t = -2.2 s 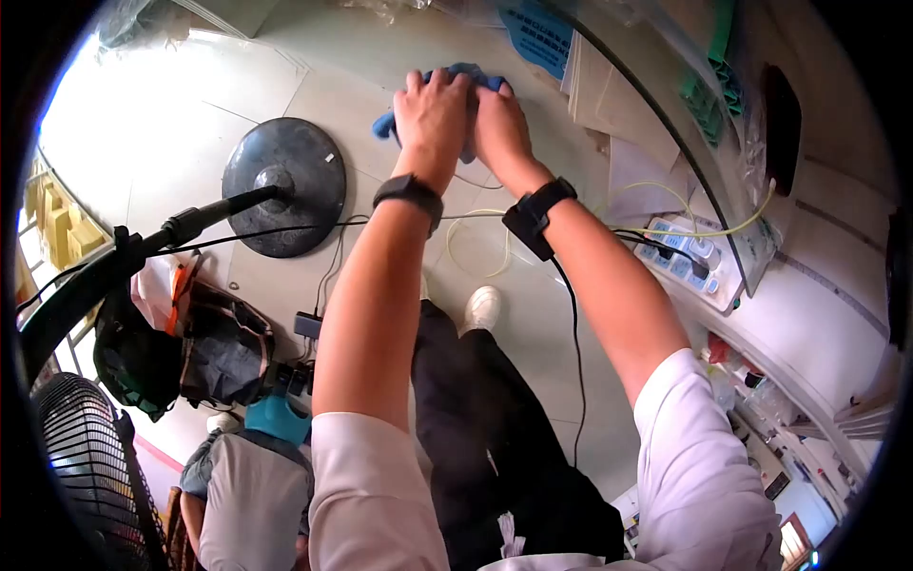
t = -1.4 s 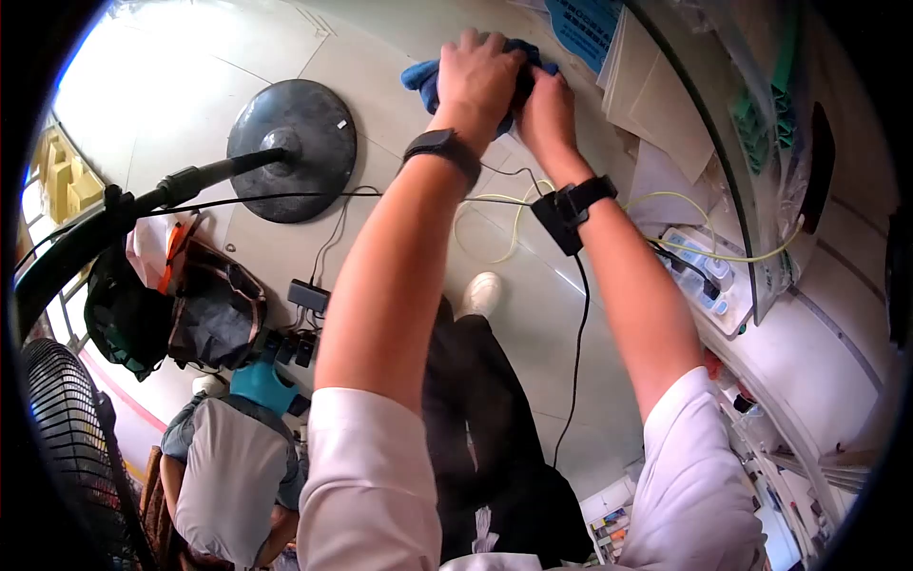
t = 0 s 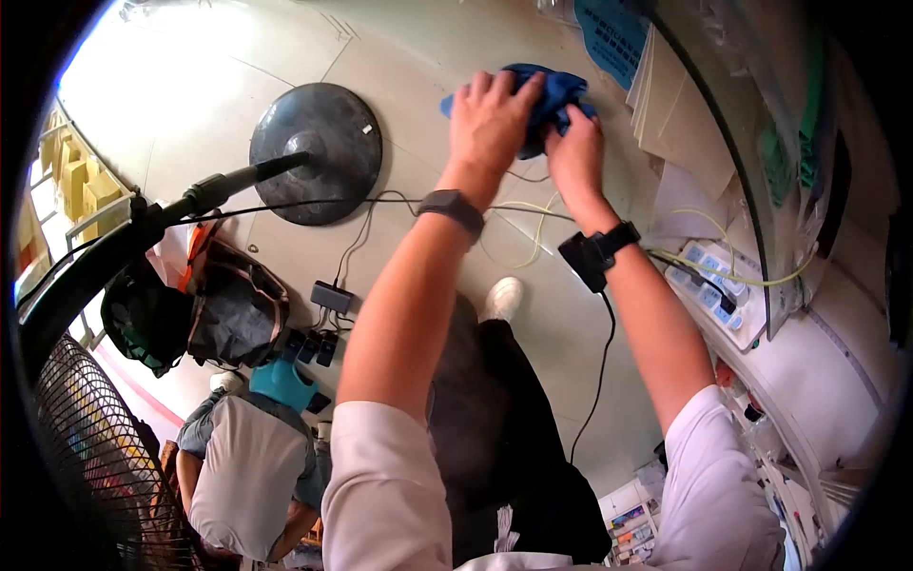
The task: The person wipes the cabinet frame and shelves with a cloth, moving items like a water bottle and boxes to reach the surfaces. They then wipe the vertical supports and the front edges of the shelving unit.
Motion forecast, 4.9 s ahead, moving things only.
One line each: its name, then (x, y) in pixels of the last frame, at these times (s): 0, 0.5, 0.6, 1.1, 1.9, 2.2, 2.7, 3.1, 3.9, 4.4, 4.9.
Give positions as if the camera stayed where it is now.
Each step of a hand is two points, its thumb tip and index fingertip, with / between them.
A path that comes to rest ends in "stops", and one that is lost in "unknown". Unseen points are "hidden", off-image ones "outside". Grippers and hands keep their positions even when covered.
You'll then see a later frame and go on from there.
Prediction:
blue cleaning cloth: (539, 100) (480, 50) (462, 43) (395, 4) (520, 78) (536, 59) (553, 105) (562, 124) (572, 104) (582, 127) (571, 137)
left hand: (522, 111)/(541, 75) (455, 49)/(466, 18) (436, 46)/(446, 16) outside (501, 95)/(515, 61) (535, 58)/(542, 39) (553, 104)/(569, 93) (569, 138)/(580, 125) (578, 108)/(590, 96) (582, 136)/(594, 129) (569, 159)/(581, 138)
right hand: (544, 125)/(555, 106) (490, 67)/(500, 42) (473, 60)/(481, 35) (418, 4)/outside (516, 107)/(532, 94) (541, 83)/(555, 77) (562, 129)/(574, 125) (572, 157)/(581, 142) (581, 128)/(594, 126) (584, 155)/(594, 153) (573, 169)/(596, 160)

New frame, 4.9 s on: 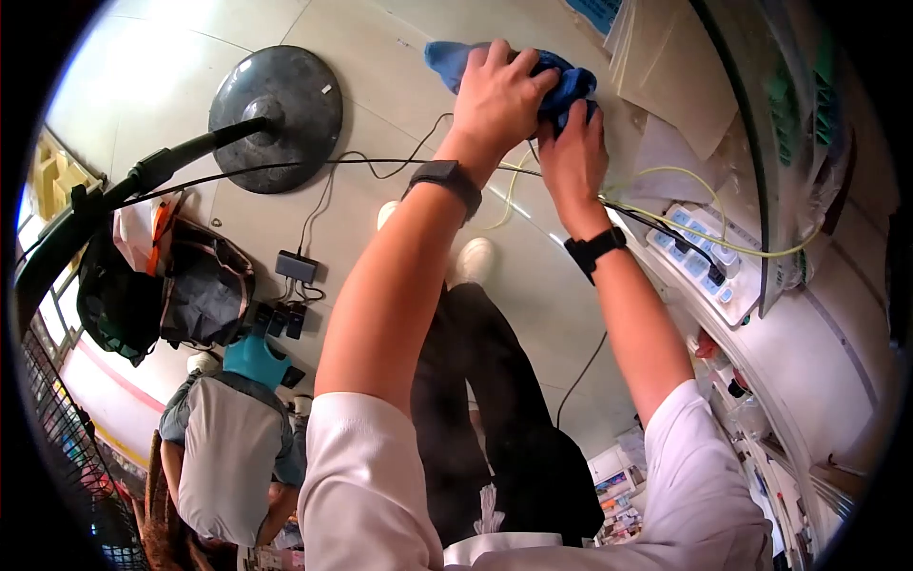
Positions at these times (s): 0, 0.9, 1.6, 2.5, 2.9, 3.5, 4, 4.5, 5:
blue cleaning cloth: (539, 81) (530, 61) (532, 75) (533, 89) (436, 70) (427, 51) (372, 24) (419, 56) (367, 27)
left hand: (536, 105)/(550, 81) (525, 69)/(551, 47) (516, 76)/(556, 63) (502, 93)/(538, 81) (421, 72)/(410, 51) (416, 55)/(398, 35) (374, 25)/(355, 19) (398, 45)/(411, 52) (366, 24)/(356, 24)
right hand: (542, 117)/(569, 108) (538, 92)/(563, 85) (537, 95)/(564, 84) (526, 112)/(558, 111) (440, 106)/(443, 85) (424, 83)/(433, 59) (375, 54)/(372, 29) (418, 79)/(419, 56) (371, 46)/(368, 26)

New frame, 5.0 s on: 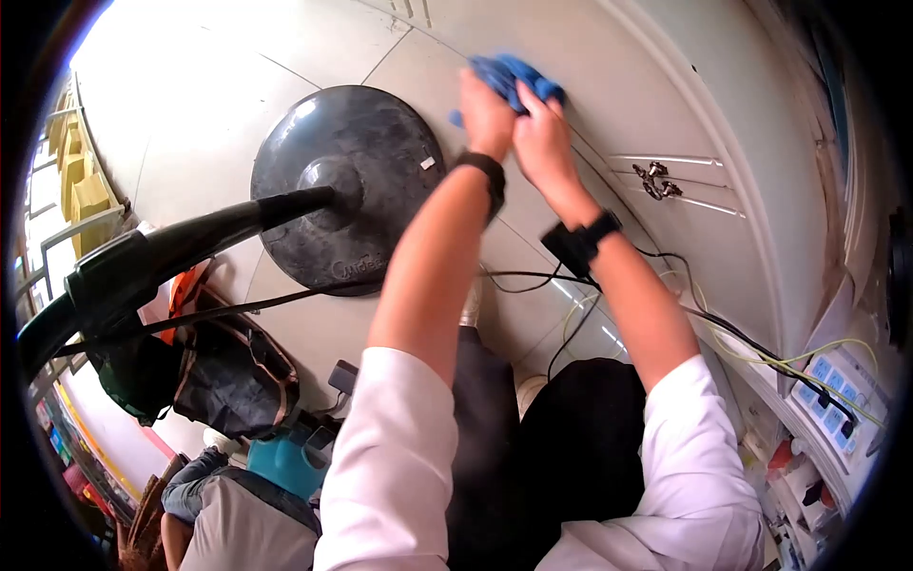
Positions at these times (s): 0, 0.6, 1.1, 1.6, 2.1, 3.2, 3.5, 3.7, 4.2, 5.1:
blue cleaning cloth: (511, 81) (447, 31) (446, 2) (613, 109) (695, 195) (667, 239) (715, 272) (704, 260) (614, 193) (636, 230)
left hand: (502, 77)/(486, 75) (455, 39)/(423, 32) (438, 4)/outside (573, 120)/(566, 80) (668, 183)/(684, 150) (664, 257)/(691, 250) (726, 305)/(751, 301) (709, 288)/(735, 284) (608, 197)/(624, 189) (630, 241)/(644, 228)
right hand: (526, 113)/(520, 80) (465, 57)/(459, 29) (463, 35)/(456, 4) (615, 154)/(627, 110) (683, 248)/(714, 208) (659, 262)/(666, 248) (716, 295)/(734, 288) (697, 279)/(721, 276) (603, 198)/(611, 192) (639, 239)/(645, 233)

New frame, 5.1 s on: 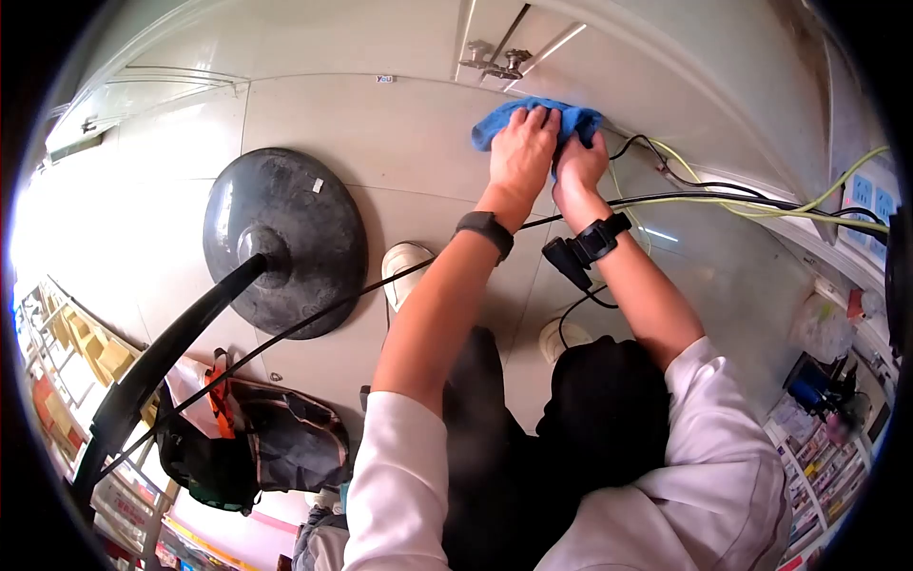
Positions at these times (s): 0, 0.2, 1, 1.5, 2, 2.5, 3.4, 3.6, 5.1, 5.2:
blue cleaning cloth: (549, 123) (513, 105) (565, 118) (532, 53) (618, 80) (605, 85) (384, 24) (254, 48) hidden outside
left hand: (545, 138)/(553, 115) (497, 127)/(498, 98) (559, 131)/(564, 98) (518, 82)/(511, 18) (615, 105)/(615, 50) (583, 89)/(570, 54) (346, 47)/outside (263, 62)/(234, 48) unknown
right hand: (563, 130)/(567, 119) (522, 116)/(531, 108) (585, 112)/(586, 111) (550, 59)/(559, 50) (663, 95)/(663, 75) (624, 91)/(645, 74) (363, 37)/(395, 14) (229, 58)/(245, 33) unknown

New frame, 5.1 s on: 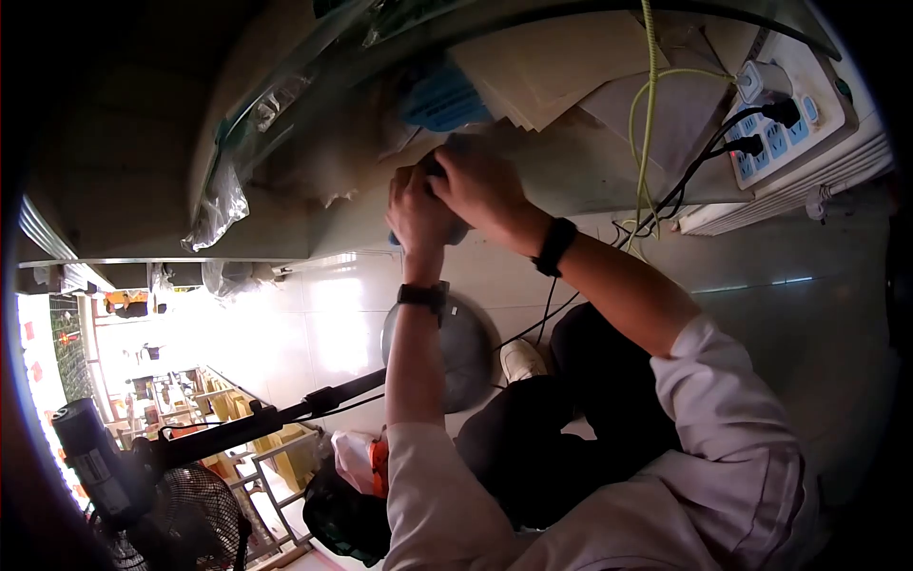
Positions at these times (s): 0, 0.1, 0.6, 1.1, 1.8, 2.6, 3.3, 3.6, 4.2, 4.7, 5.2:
blue cleaning cloth: (439, 186) (468, 186) (431, 195) (435, 185) (287, 254) (278, 234) (255, 241) (292, 228) (363, 215) (489, 187) (514, 169)
left hand: (437, 178)/(429, 164) (468, 182)/(461, 167) (430, 191)/(421, 183) (452, 190)/(432, 159) (296, 267)/(262, 261) (275, 241)/(266, 227) (262, 232)/(249, 225) (310, 234)/(294, 220) (384, 229)/(360, 226) (504, 232)/(481, 195) (528, 210)/(501, 177)
right hand: (434, 178)/(444, 159) (464, 184)/(477, 161) (414, 187)/(424, 167) (437, 182)/(438, 158) (294, 268)/(286, 242) (281, 238)/(280, 229) (254, 228)/(251, 230) (296, 220)/(299, 227) (373, 211)/(376, 208) (504, 206)/(507, 201) (529, 198)/(529, 186)

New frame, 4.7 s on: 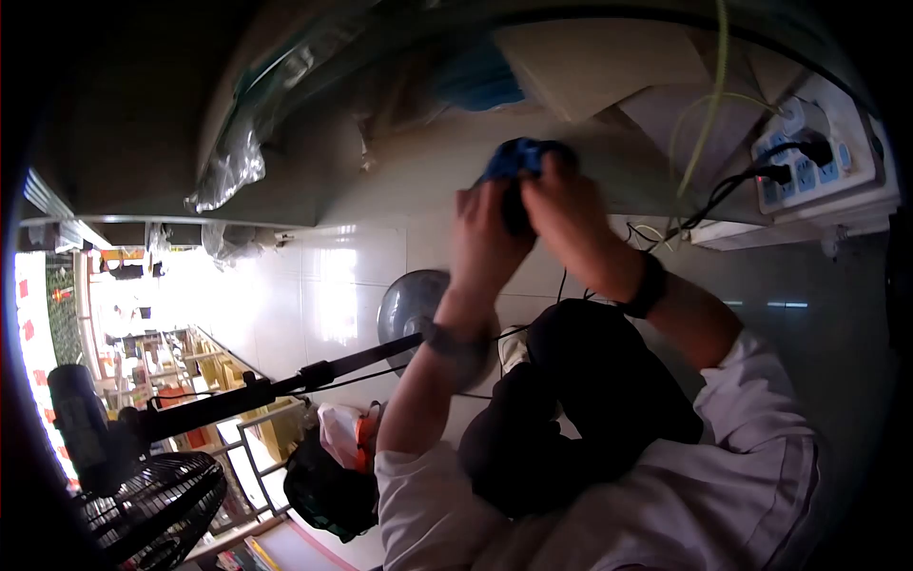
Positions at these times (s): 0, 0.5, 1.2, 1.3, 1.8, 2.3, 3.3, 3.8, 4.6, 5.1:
blue cleaning cloth: (519, 174) (547, 160) (552, 159) (563, 175) (480, 184) (529, 188) (527, 192) (521, 196) (571, 257) hidden
left hand: (529, 222)/(511, 182) (556, 203)/(534, 166) (554, 198)/(537, 164) (558, 221)/(547, 182) (481, 223)/(462, 194) (525, 233)/(512, 196) (519, 223)/(506, 193) (517, 232)/(505, 202) (573, 280)/(553, 246) unknown
right hand: (532, 196)/(535, 191) (558, 190)/(560, 179) (568, 180)/(570, 171) (584, 205)/(585, 195) (500, 202)/(497, 194) (551, 219)/(549, 207) (541, 216)/(533, 185) (531, 218)/(523, 180) (589, 286)/(581, 244) unknown

